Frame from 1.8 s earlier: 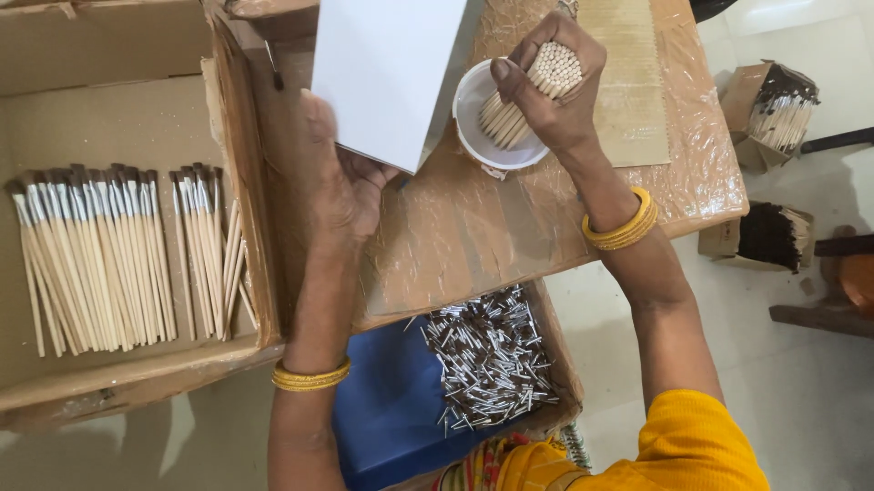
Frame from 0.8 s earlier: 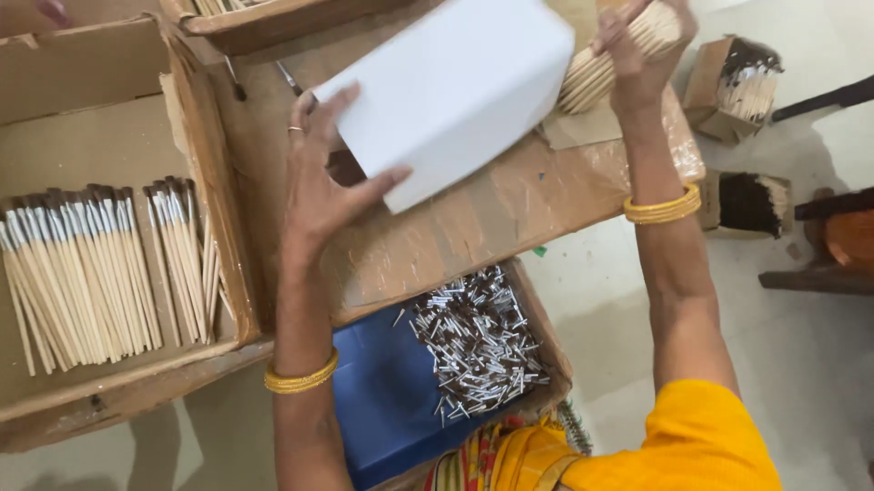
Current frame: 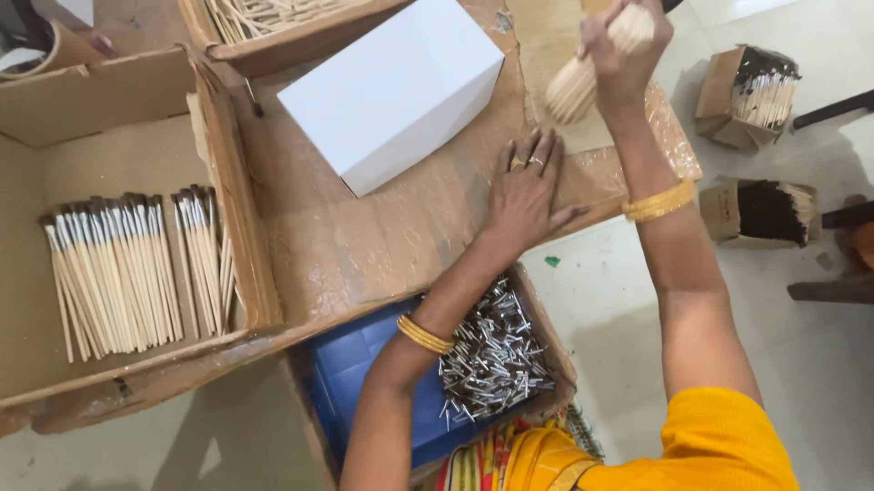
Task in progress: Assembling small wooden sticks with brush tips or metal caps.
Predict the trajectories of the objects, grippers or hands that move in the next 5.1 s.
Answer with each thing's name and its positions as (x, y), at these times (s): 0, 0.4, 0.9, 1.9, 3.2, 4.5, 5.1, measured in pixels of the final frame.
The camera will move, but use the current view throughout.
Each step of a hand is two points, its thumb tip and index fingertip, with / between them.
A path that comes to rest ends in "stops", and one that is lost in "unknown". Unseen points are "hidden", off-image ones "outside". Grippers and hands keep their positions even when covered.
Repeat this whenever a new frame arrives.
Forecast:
bundle of wooden sticks: (598, 64) (615, 76) (604, 88) (682, 219) (438, 408) (371, 410) (381, 404)
blue-lined cardboard tray of brush tips: (427, 375) (427, 375) (427, 375) (427, 375) (453, 345) (442, 366) (442, 366)
left hand: (582, 208)/(554, 136) (579, 196)/(552, 140) (579, 197)/(553, 145) (548, 248)/(548, 233) (458, 424)/(455, 406) (401, 409)/(395, 400) (416, 406)/(404, 390)
right hand: (588, 10)/(608, 11) (604, 29)/(627, 25) (594, 44)/(618, 39) (767, 191)/(761, 204) (513, 443)/(488, 430) (447, 340)/(428, 325) (434, 344)/(432, 341)

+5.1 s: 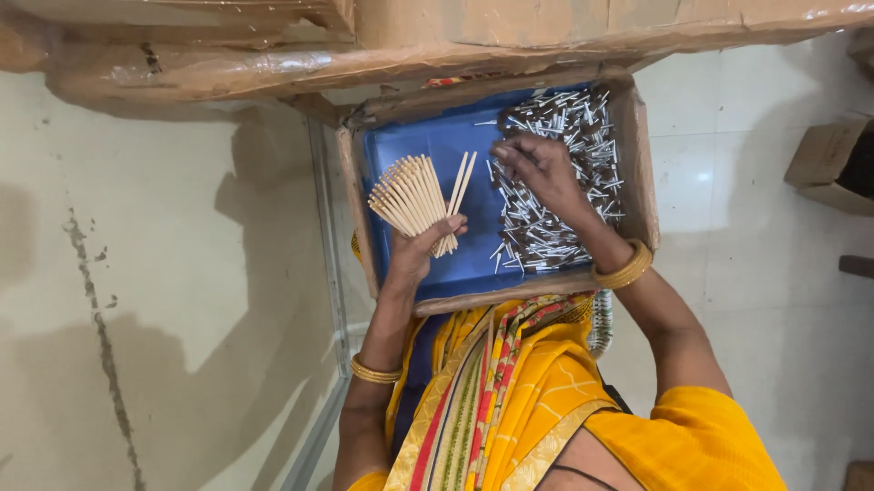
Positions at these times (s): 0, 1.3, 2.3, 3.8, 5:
bundle of wooden sticks: (417, 205) (457, 226) (411, 211) (404, 221) (456, 245)
small wooden paintbrush: hidden (485, 188) (415, 165) stops
small wooden paintbrush: hidden hidden (457, 194) (412, 173) (412, 173)
left hand: (453, 219)/(444, 201) (477, 236)/(464, 218) (447, 221)/(446, 209) (435, 235)/(428, 227) (464, 244)/(441, 225)
right hand: (500, 155)/(497, 154) (505, 163)/(507, 173) (499, 135)/(495, 143) (537, 125)/(530, 113) (480, 175)/(479, 182)

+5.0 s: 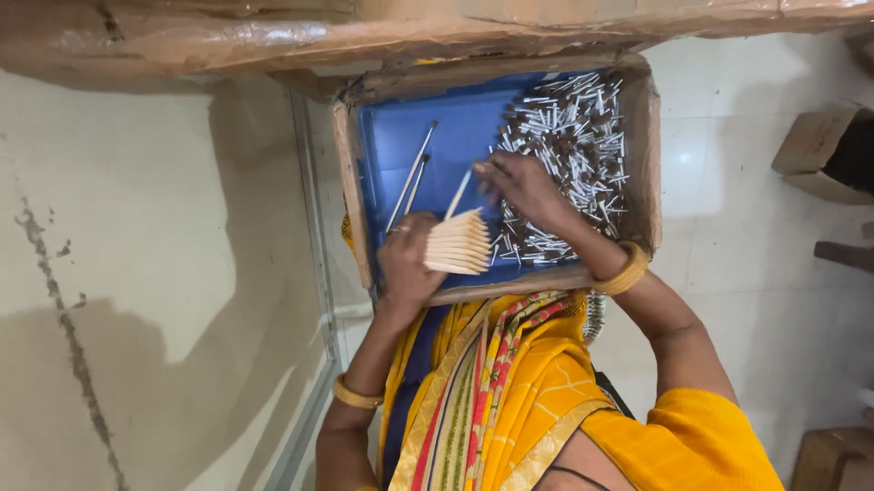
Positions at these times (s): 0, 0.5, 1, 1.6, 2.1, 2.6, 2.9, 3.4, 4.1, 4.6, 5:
bundle of wooden sticks: (453, 244) (405, 221) (422, 219) (421, 229) (411, 214) (436, 220) (447, 243) (415, 218) (435, 210) (415, 230) (418, 217)
small wooden paintbrush: hidden hidden (458, 232) (454, 203) stops
small wooden paintbrush: hidden hidden hidden hidden (447, 223) (476, 209) (474, 215) (472, 225) stops
small wooden paintbrush: hidden hidden hidden hidden hidden hidden hidden hidden (475, 219) (456, 218) (456, 218)
left hand: (462, 243)/(438, 222) (438, 235)/(428, 220) (456, 236)/(456, 223) (442, 249)/(430, 235) (446, 229)/(443, 215) (463, 244)/(459, 220) (449, 252)/(444, 228) (449, 232)/(441, 217) (471, 230)/(466, 217) (444, 249)/(434, 243) (451, 230)/(448, 215)
right hand: (480, 169)/(478, 175) (495, 141)/(501, 131) (498, 169)/(496, 171) (503, 157)/(500, 148) (497, 153)/(494, 149) (495, 180)/(496, 184) (494, 162)/(503, 166) (512, 134)/(513, 122) (511, 168)/(515, 169) (506, 147)/(504, 125) (502, 153)/(500, 144)

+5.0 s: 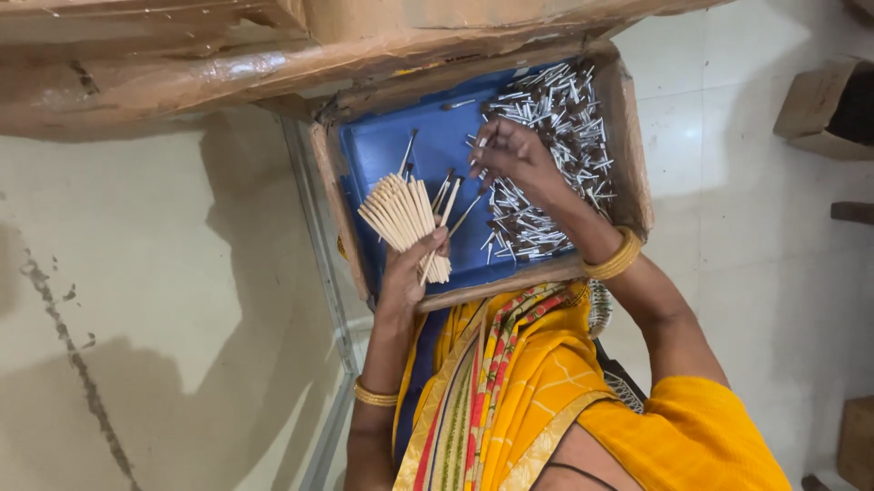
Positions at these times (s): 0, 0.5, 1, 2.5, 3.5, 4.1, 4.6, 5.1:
bundle of wooden sticks: (406, 224) (418, 222) (416, 237) (414, 228) (420, 222) (401, 223) (431, 227) (415, 227)
small wooden paintbrush: (403, 166) (403, 166) (403, 166) (403, 166) (373, 180) (357, 180) (357, 180) hidden
small wooden paintbrush: (441, 226) (460, 218) (460, 208) (460, 208) hidden hidden hidden hidden
small wooden paintbrush: hidden hidden hidden (442, 239) hidden hidden (395, 204) (395, 204)
small wooden paintbrush: hidden hidden hidden hidden hidden (433, 222) (454, 209) (419, 192)
left hand: (439, 233)/(435, 218) (455, 235)/(448, 224) (433, 250)/(424, 235) (449, 242)/(449, 231) (427, 244)/(415, 216) (436, 235)/(434, 221) (454, 240)/(449, 218) (438, 246)/(430, 238)
right hand: (480, 152)/(478, 144) (479, 178)/(484, 180) (466, 155)/(473, 144) (485, 176)/(486, 181) (481, 159)/(475, 144) (478, 159)/(475, 162) (468, 181)/(471, 183) (473, 127)/(473, 114)

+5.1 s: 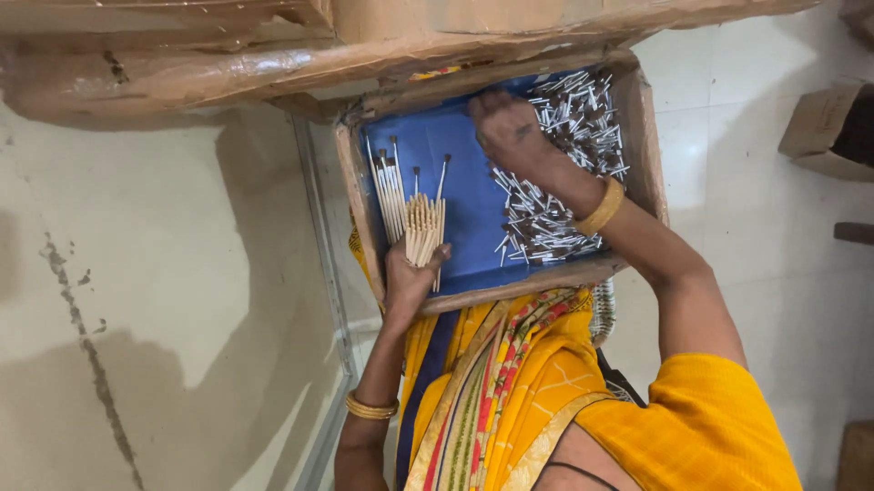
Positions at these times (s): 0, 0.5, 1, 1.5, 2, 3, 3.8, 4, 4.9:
bundle of wooden sticks: (423, 229) (413, 228) (460, 250) (407, 230) (418, 229) (446, 248) (415, 227) (421, 231) (399, 235)
small wooden paintbrush: hidden (453, 231) (468, 207) (423, 210) stops
small wooden paintbrush: hidden hidden hidden hidden (456, 237) (452, 209) stops
small wooden paintbrush: hidden hidden hidden hidden hidden hidden (455, 229) (460, 236) (448, 204)
left hand: (446, 248)/(438, 240) (448, 239)/(448, 230) (451, 257)/(446, 237) (441, 244)/(433, 236) (453, 241)/(452, 231) (442, 255)/(433, 233) (451, 241)/(448, 229) (455, 246)/(454, 233) (433, 250)/(428, 249)
right hand: (484, 132)/(483, 119) (487, 168)/(487, 171) (478, 184)/(479, 191) (492, 125)/(499, 120) (489, 175)/(489, 179) (486, 168)/(489, 164) (498, 164)/(495, 165) (499, 171)/(498, 175) (487, 135)/(487, 125)

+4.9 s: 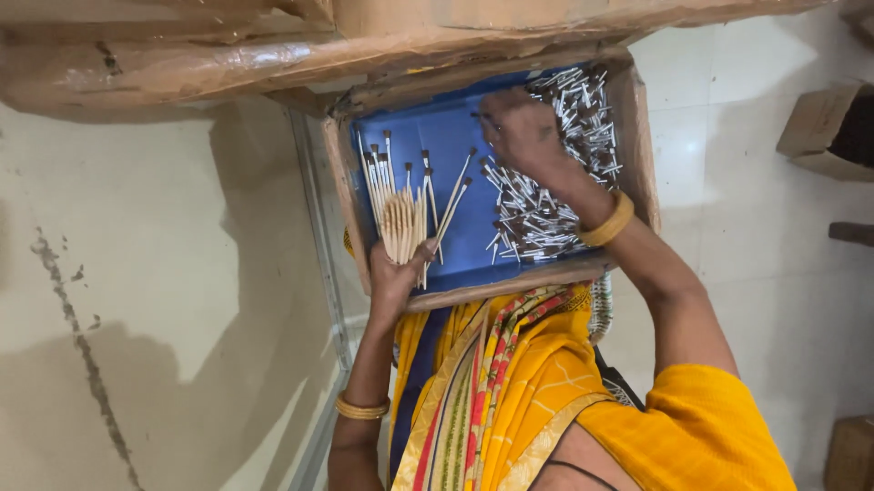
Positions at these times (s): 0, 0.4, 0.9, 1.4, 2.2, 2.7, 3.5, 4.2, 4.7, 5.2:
bundle of wooden sticks: (400, 229) (410, 225) (462, 255) (406, 231) (448, 244) (444, 232) (416, 227) (415, 238) (412, 223) (432, 231)
small wooden paintbrush: hidden (451, 225) (469, 210) (439, 206) (439, 206) hidden hidden hidden hidden hidden
small wooden paintbrush: hidden hidden hidden hidden hidden hidden hidden hidden (453, 228) (467, 212)
left hand: (434, 245)/(429, 244) (444, 232)/(444, 222) (463, 251)/(452, 232) (439, 245)/(431, 241) (465, 248)/(451, 232) (432, 252)/(429, 222) (449, 237)/(449, 226) (435, 249)/(426, 236) (448, 236)/(447, 223) (455, 243)/(448, 218)
right hand: (491, 129)/(491, 118) (488, 163)/(485, 163) (482, 181)/(482, 186) (498, 128)/(503, 116) (479, 187)/(480, 192) (515, 122)/(511, 111) (495, 165)/(496, 166) (515, 133)/(496, 112) (489, 153)/(488, 156) (481, 182)/(484, 185)

